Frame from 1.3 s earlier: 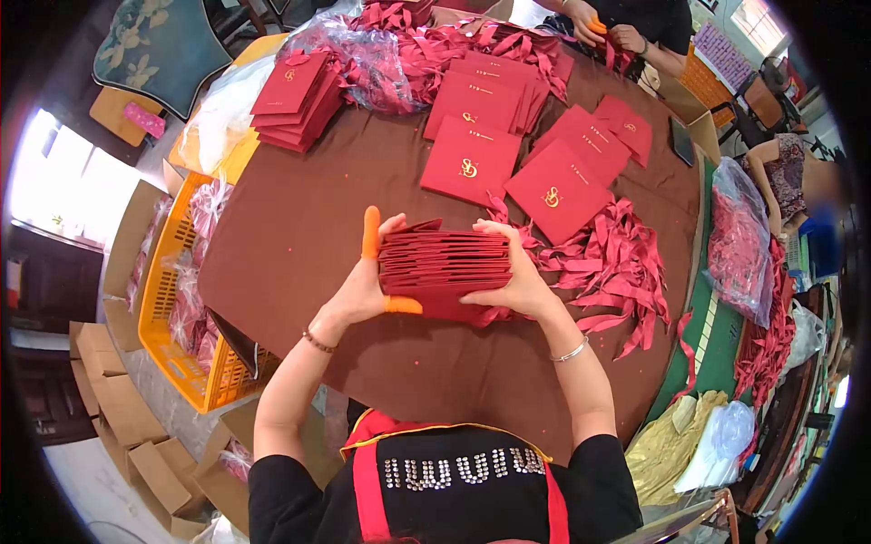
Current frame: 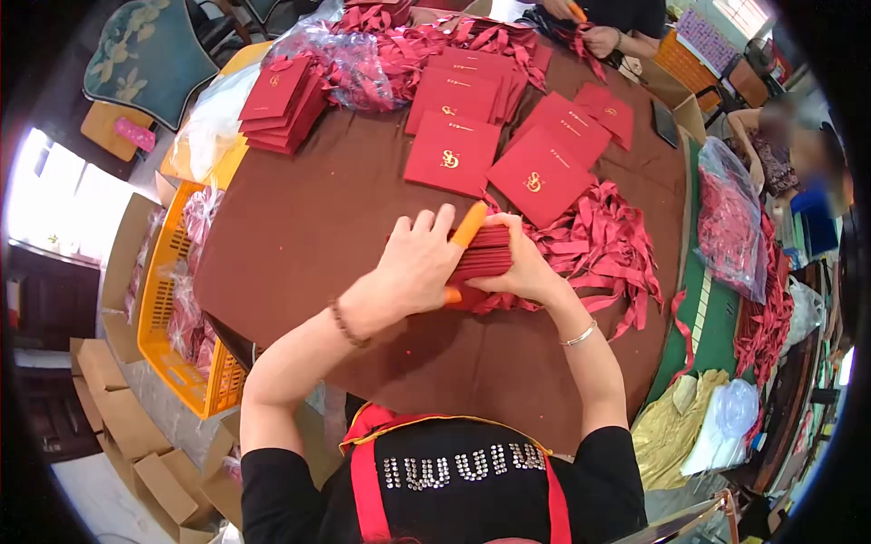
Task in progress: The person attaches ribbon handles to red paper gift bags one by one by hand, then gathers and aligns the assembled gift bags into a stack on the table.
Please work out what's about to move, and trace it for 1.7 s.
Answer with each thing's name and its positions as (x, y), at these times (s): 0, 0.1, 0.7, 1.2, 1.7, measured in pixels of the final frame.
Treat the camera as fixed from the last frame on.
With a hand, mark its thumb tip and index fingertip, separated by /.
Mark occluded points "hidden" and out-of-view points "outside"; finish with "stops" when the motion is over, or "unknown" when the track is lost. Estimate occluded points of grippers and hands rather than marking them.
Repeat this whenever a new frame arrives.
stack of red gift bags with ribbon handles: (463, 258) (468, 252) (496, 280) (457, 290) (445, 299)
left hand: (447, 285)/(457, 218) (452, 277)/(462, 203) (460, 319)/(445, 270) (426, 296)/(430, 258) (419, 325)/(394, 244)
right hand: (473, 281)/(488, 222) (479, 281)/(497, 215) (502, 311)/(490, 290) (478, 317)/(510, 257) (459, 328)/(494, 257)

